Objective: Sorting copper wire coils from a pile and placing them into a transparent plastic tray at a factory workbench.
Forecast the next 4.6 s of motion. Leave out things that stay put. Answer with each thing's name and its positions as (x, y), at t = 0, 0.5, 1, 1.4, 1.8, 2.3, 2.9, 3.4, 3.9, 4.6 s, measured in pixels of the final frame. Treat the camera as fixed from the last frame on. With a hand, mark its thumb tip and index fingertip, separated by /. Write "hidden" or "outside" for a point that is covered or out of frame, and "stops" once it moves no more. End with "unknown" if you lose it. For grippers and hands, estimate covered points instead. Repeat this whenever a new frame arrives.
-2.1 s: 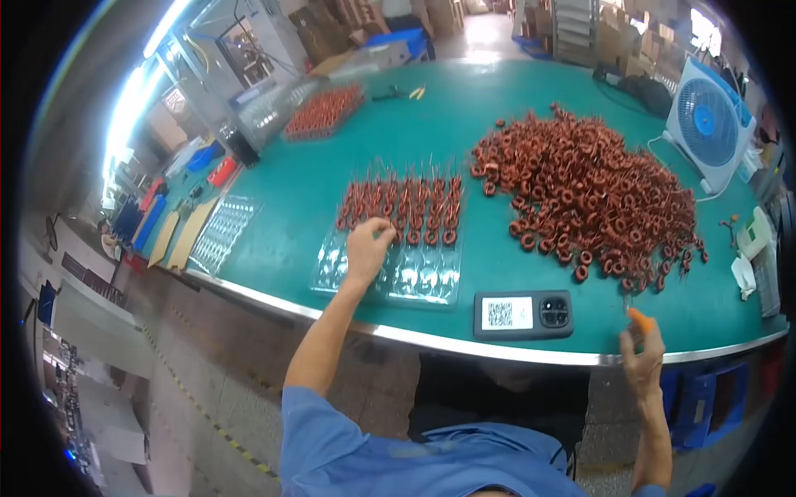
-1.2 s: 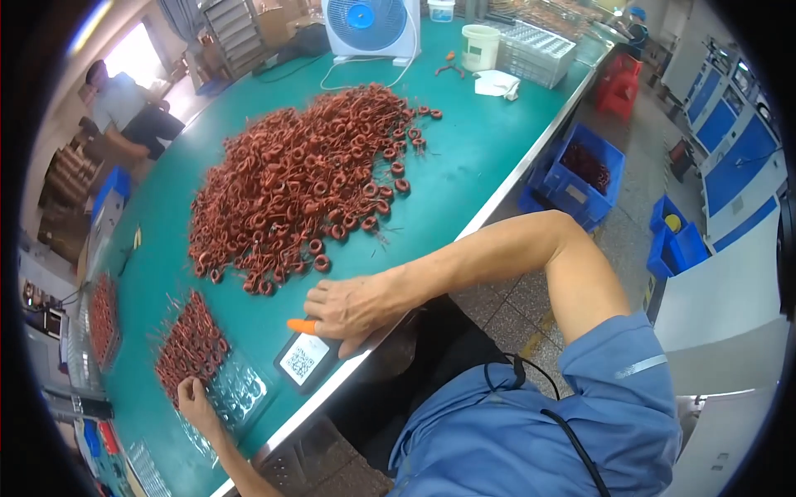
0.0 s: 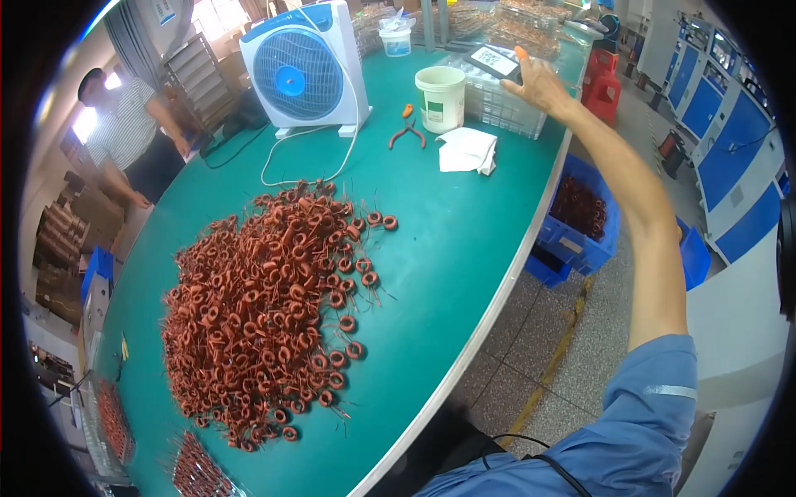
copper wire coil: hidden hidden hidden hidden hidden hidden (326, 398) (323, 458) (295, 480) outside
left hand: outside outside (209, 490)/(207, 488) (217, 493)/(215, 490) (206, 487)/(204, 483) (214, 487)/(207, 479) (213, 483)/(212, 482) (214, 483)/(214, 483) (301, 488)/(285, 469) outside/(314, 482)
right hand: (502, 82)/(517, 48) (501, 74)/(512, 59) (376, 270)/(354, 256) (346, 394)/(316, 386) (346, 391)/(326, 392) (352, 402)/(332, 401) (308, 397)/(302, 380) (297, 443)/(289, 432) (266, 460)/(263, 453) (300, 496)/(299, 485)

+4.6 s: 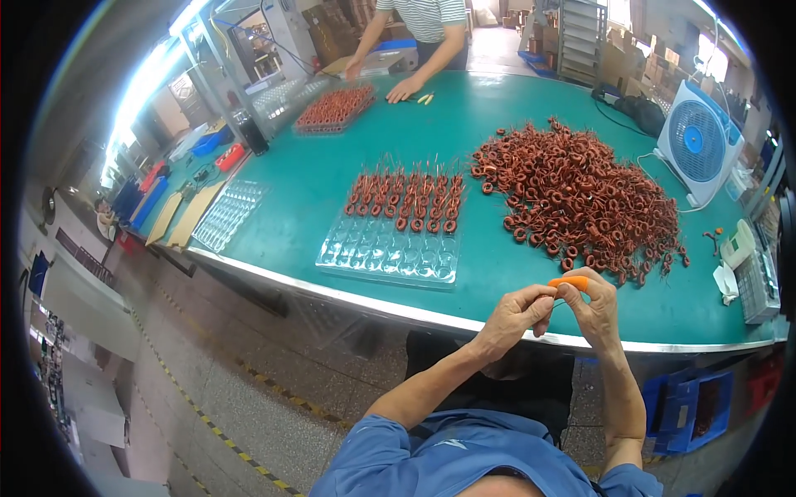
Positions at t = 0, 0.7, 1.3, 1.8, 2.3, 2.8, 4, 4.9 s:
copper wire coil: (547, 298) (553, 291) (525, 296) (559, 323) (548, 348) (536, 350) (522, 353) (539, 342)
left hand: (549, 298)/(560, 295) (552, 280)/(564, 288) (520, 300)/(526, 282) (535, 322)/(535, 305) (526, 325)/(527, 335) (525, 354)/(538, 339) (504, 354)/(511, 330) (533, 363)/(542, 333)
right hand: (559, 286)/(558, 282) (584, 278)/(572, 281) (553, 293)/(541, 287) (583, 317)/(557, 332) (565, 343)/(555, 336) (563, 341)/(547, 350) (534, 344)/(520, 354) (557, 341)/(552, 354)

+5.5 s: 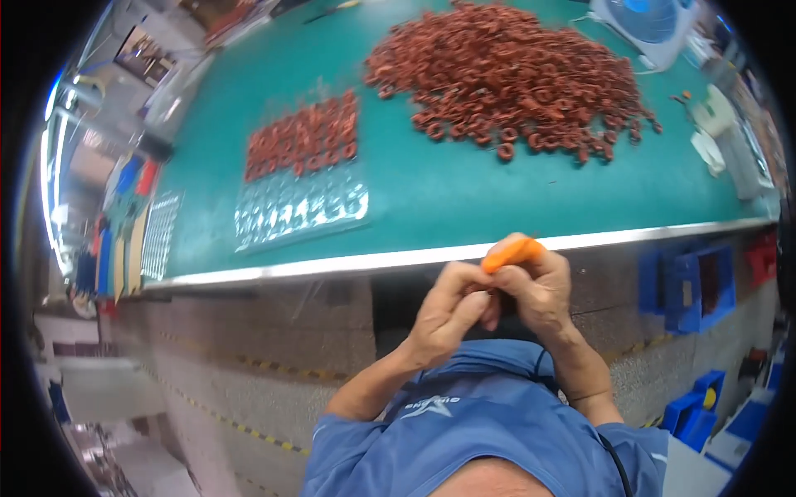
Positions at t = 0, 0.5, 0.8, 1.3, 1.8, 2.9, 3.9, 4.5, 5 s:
copper wire coil: (481, 287) (372, 266) (337, 257) (263, 202) (294, 167) (281, 165) stops
copper wire coil: hidden hidden hidden hidden hidden (529, 50) (441, 174) (435, 185) (449, 184)
left hand: (481, 298)/(493, 280) (383, 260)/(386, 248) (342, 254)/(345, 241) (264, 202)/(264, 199) (290, 159)/(290, 157) (353, 214)/(352, 191) (437, 173)/(448, 168) (441, 186)/(442, 161) (445, 184)/(449, 164)
right hand: (498, 269)/(490, 260) (555, 260)/(537, 262) (698, 300)/(694, 296) (551, 205)/(545, 192) (541, 182)/(532, 169) (542, 42)/(535, 35) (451, 175)/(441, 150) (464, 161)/(462, 151) (480, 182)/(492, 182)

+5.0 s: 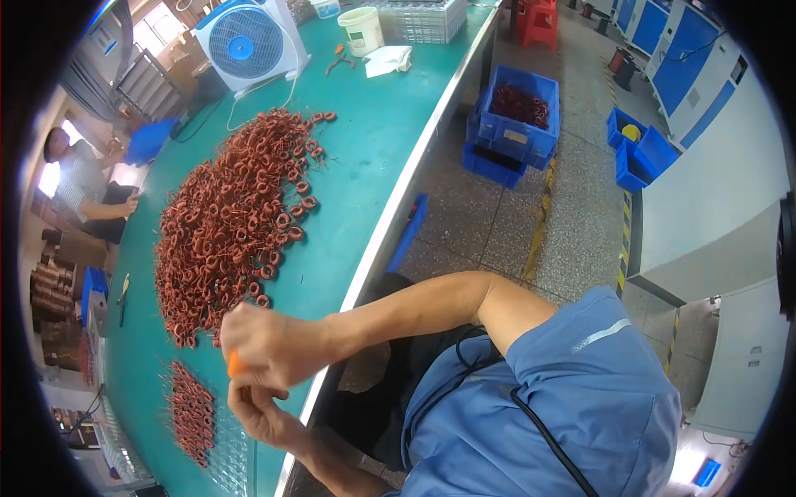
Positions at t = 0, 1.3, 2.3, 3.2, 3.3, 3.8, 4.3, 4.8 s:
copper wire coil: (246, 393) (269, 398) (282, 413) (281, 386) (279, 405) (315, 405) (304, 384) (308, 402)
left hand: (251, 387)/(242, 373) (277, 386)/(267, 376) (287, 408)/(279, 393) (287, 380)/(282, 367) (284, 399)/(277, 388) (328, 398)/(308, 391) (322, 383)/(305, 375) (312, 398)/(304, 382)
right hand: (247, 382)/(252, 371) (269, 358)/(276, 366) (274, 363)/(276, 374) (520, 87)/(511, 91) (430, 159)/(424, 169) (313, 381)/(325, 387) (311, 367)/(319, 360) (310, 382)/(291, 371)

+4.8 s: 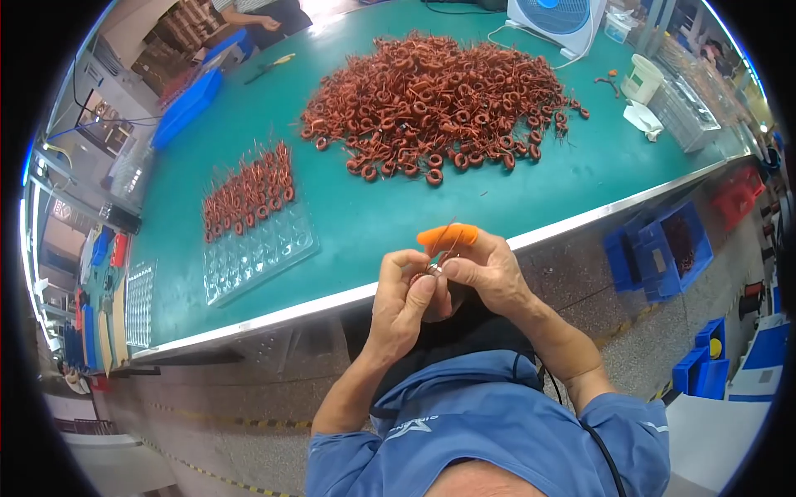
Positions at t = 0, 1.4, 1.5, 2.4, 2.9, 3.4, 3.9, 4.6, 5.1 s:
copper wire coil: (424, 276) (222, 233) stops
copper wire coil: hidden hidden hidden (425, 159) (386, 205) (412, 240) (404, 235) (363, 224) (386, 233)
left hand: (426, 276)/(428, 258) (220, 229)/(220, 227) (218, 232)/(217, 231) (344, 234)/(347, 216) (389, 211)/(392, 190) (406, 242)/(424, 226) (405, 227)/(421, 216) (369, 218)/(370, 208) (389, 240)/(389, 221)
right hand: (445, 263)/(427, 240) (471, 188)/(461, 188) (464, 189)/(455, 189) (428, 161)/(425, 144) (405, 232)/(393, 202) (413, 220)/(409, 213) (424, 230)/(424, 222) (414, 214)/(407, 198) (414, 225)/(408, 232)

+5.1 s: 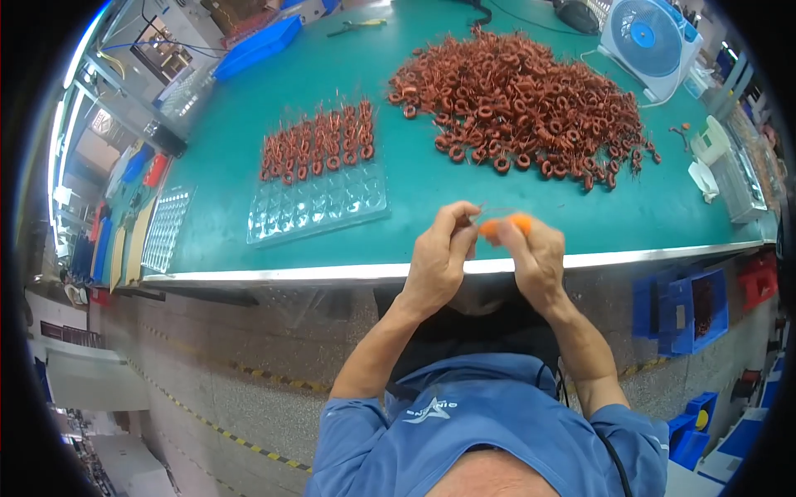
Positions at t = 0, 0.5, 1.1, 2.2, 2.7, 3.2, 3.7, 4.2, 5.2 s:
copper wire coil: (470, 224) (488, 252) (471, 245) (464, 247) (450, 253) (438, 257) (409, 212) (267, 177) (272, 186)
left hand: (471, 230)/(475, 212) (480, 252)/(492, 250) (469, 245)/(482, 232) (474, 257)/(463, 231) (452, 250)/(453, 231) (426, 249)/(427, 239) (367, 225)/(355, 207) (376, 218)/(368, 207) (383, 220)/(377, 203)
right hand: (502, 223)/(490, 228) (501, 221)/(494, 233) (499, 239)/(498, 229) (488, 245)/(494, 247) (469, 251)/(455, 238) (468, 263)/(475, 232) (429, 201)/(426, 188) (268, 162)/(269, 156) (450, 147)/(439, 134)

